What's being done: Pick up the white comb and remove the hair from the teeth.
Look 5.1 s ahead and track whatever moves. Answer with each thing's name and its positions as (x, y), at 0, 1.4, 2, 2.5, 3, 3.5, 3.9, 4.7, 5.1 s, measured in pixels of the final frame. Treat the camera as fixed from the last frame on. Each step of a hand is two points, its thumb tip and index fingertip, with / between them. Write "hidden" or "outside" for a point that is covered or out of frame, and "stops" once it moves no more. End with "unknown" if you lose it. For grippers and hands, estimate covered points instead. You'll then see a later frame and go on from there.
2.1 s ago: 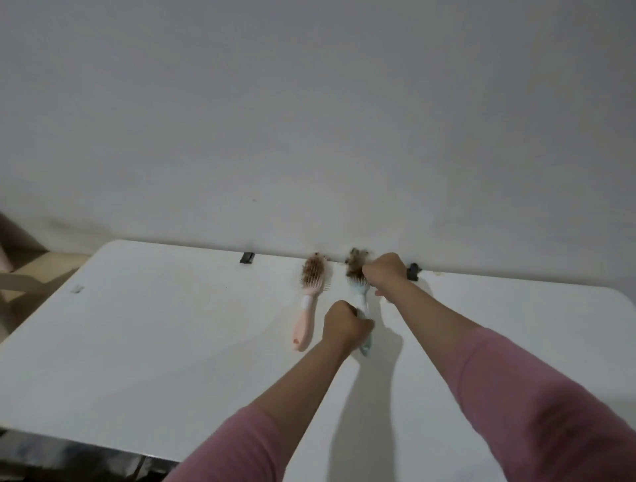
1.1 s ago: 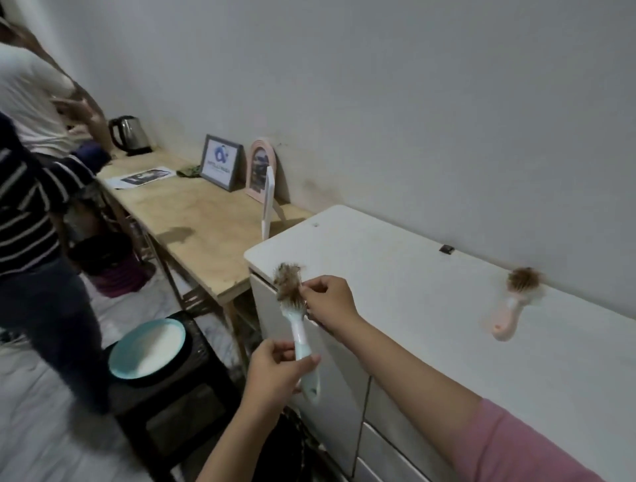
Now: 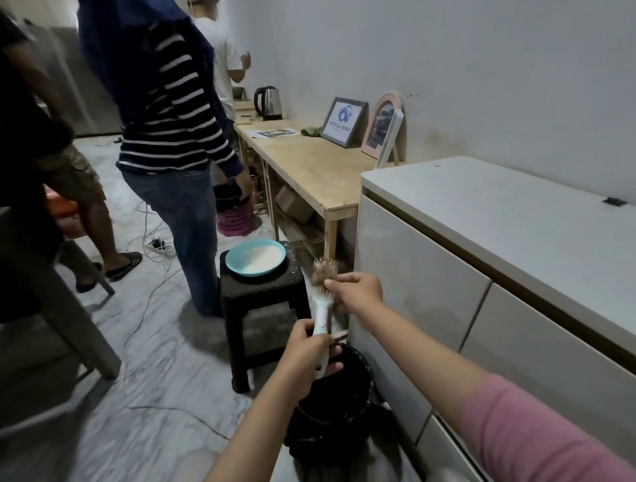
white hairbrush comb: (322, 310) (330, 310) (281, 309) (253, 311) (275, 313) (289, 316) (295, 311) (256, 312) (284, 296)
left hand: (331, 338)/(329, 325) (332, 319)/(337, 325) (287, 316)/(292, 318) (257, 316)/(263, 324) (277, 320)/(280, 328) (289, 322)/(293, 330) (296, 317)/(301, 327) (261, 318)/(268, 326) (285, 303)/(290, 313)
right hand: (323, 282)/(333, 281) (348, 304)/(349, 299) (359, 324)/(360, 319) (385, 332)/(380, 329) (348, 319)/(351, 325) (326, 296)/(325, 301) (316, 285)/(323, 305) (353, 286)/(348, 300) (345, 305)/(340, 298)

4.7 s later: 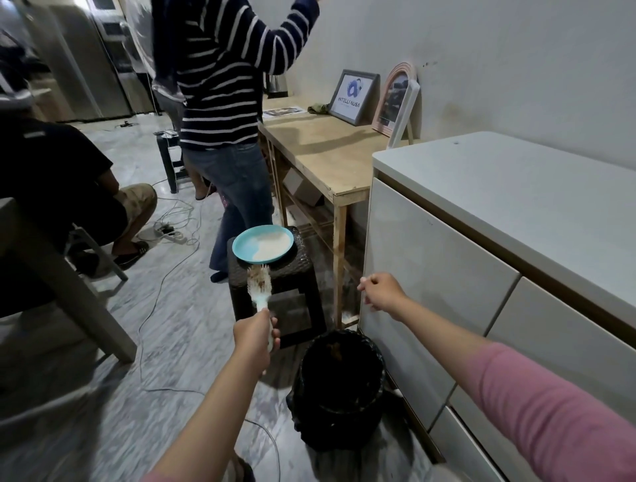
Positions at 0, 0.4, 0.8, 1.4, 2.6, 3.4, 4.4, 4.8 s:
white hairbrush comb: (262, 306) (291, 290) (318, 278) (293, 281) (286, 283) (314, 292) (319, 290) (283, 292)
left hand: (268, 312)/(275, 320) (293, 297)/(298, 307) (317, 287)/(322, 294) (296, 290)/(301, 297) (289, 291)/(295, 299) (316, 300)/(318, 311) (321, 303)/(325, 306) (291, 305)/(297, 301)
right hand: (364, 277)/(359, 291) (356, 297)/(351, 289) (333, 296)/(334, 272) (353, 269)/(351, 274) (364, 292)/(349, 281) (311, 276)/(317, 267) (328, 270)/(329, 270) (333, 283)/(334, 284)

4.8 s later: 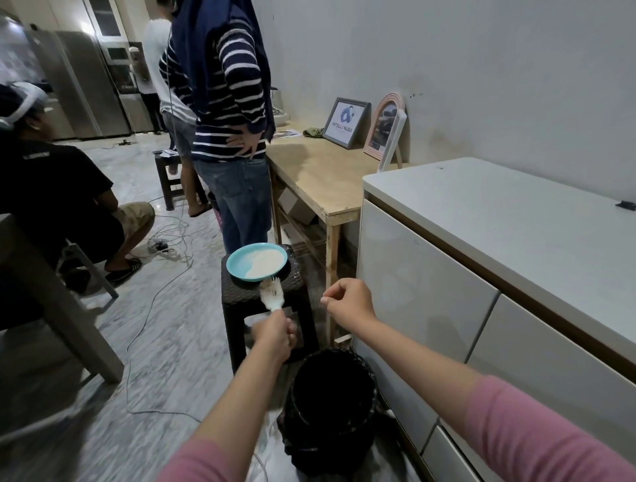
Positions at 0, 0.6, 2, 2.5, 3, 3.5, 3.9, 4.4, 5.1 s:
white hairbrush comb: (275, 308) (239, 313) (310, 310) (301, 307) (285, 308) (233, 309) (255, 302) (296, 304) (304, 316)
left hand: (283, 321)/(289, 317) (246, 322)/(250, 327) (310, 320)/(312, 333) (304, 317)/(308, 327) (288, 319)/(293, 323) (243, 319)/(249, 322) (260, 312)/(267, 319) (295, 315)/(299, 325) (296, 334)/(299, 337)
right hand: (324, 299)/(325, 300) (368, 301)/(363, 300) (313, 273)/(325, 263) (325, 274)/(326, 282) (331, 282)/(329, 290) (362, 287)/(361, 291) (357, 301)/(355, 292) (327, 276)/(334, 267) (327, 272)/(326, 276)

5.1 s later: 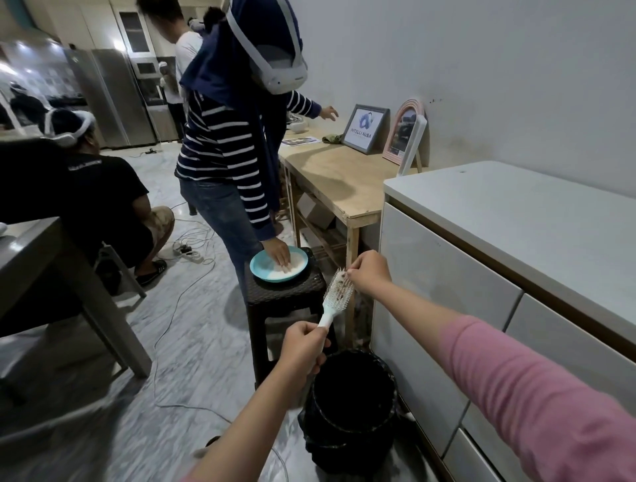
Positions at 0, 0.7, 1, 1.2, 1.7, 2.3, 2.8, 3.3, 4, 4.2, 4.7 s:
white hairbrush comb: (329, 313) (319, 315) (307, 316) (277, 329) (280, 316) (305, 302) (332, 307) (331, 307) (283, 321) (289, 318) (299, 309)
left hand: (322, 330)/(325, 333) (317, 330)/(322, 337) (309, 328)/(314, 333) (283, 333)/(287, 341) (283, 327)/(289, 336) (307, 315)/(311, 319) (329, 321)/(332, 329) (327, 324)/(332, 331) (284, 327)/(289, 339) (290, 330)/(295, 336) (302, 321)/(306, 327)
right hand: (350, 272)/(349, 276) (366, 260)/(364, 260) (364, 258)/(363, 259) (380, 248)/(382, 248) (385, 275)/(385, 277) (369, 273)/(369, 276) (328, 280)/(336, 269) (351, 272)/(354, 276) (379, 280)/(377, 278) (374, 292)/(370, 282) (374, 293)/(368, 282)

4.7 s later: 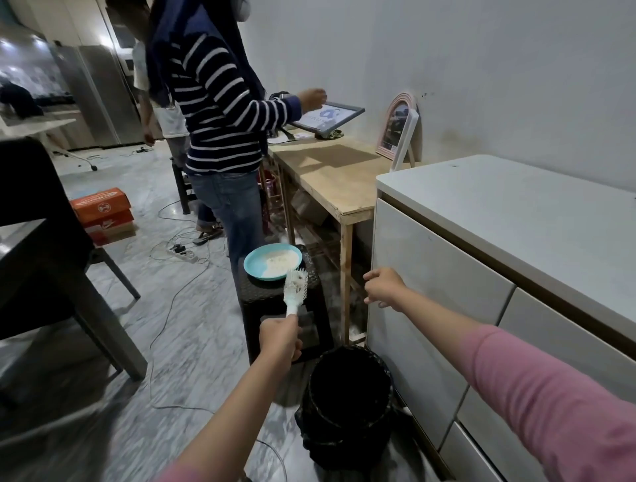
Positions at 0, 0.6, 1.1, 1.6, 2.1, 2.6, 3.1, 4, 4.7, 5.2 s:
white hairbrush comb: (292, 308) (331, 301) (292, 311) (295, 312) (323, 310) (319, 315) (309, 319) (312, 320) (285, 319) (304, 310)
left hand: (295, 320)/(299, 326) (327, 317)/(327, 325) (295, 321)/(297, 329) (297, 320)/(299, 331) (320, 326)/(325, 334) (316, 331)/(321, 339) (310, 334)/(313, 343) (310, 340)/(313, 346) (289, 339)/(297, 342) (305, 325)/(311, 333)
right hand: (368, 290)/(362, 279) (335, 267)/(340, 290) (359, 261)/(360, 280) (358, 294)/(355, 289) (320, 295)/(328, 270) (320, 295)/(324, 289) (346, 274)/(342, 274) (347, 272)/(345, 271) (373, 277)/(371, 281) (365, 275)/(361, 270)

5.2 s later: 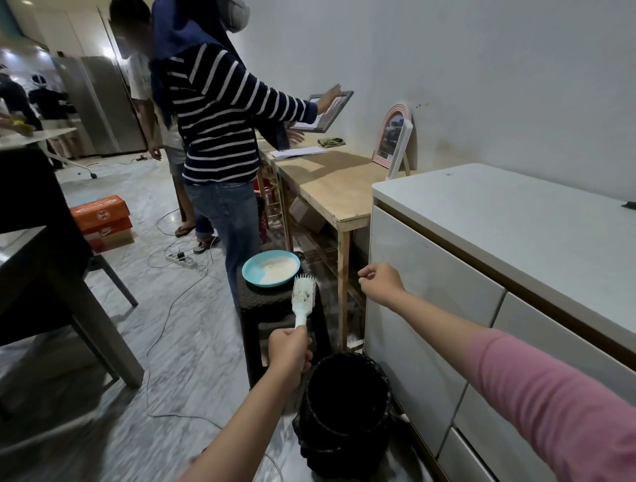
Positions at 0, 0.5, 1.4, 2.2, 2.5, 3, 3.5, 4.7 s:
white hairbrush comb: (301, 315) (315, 308) (309, 321) (312, 321) (308, 317) (280, 335) (285, 326) (322, 316)
left hand: (303, 330)/(308, 337) (316, 324)/(316, 332) (308, 337)/(308, 343) (313, 335)/(312, 341) (308, 334)/(310, 341) (286, 354)/(294, 358) (289, 347)/(296, 351) (322, 332)/(323, 344)
right hand: (361, 280)/(358, 276) (316, 286)/(325, 288) (339, 294)/(330, 297) (327, 297)/(330, 302) (335, 289)/(333, 291) (366, 280)/(366, 280) (369, 302)/(359, 302) (317, 287)/(332, 276)

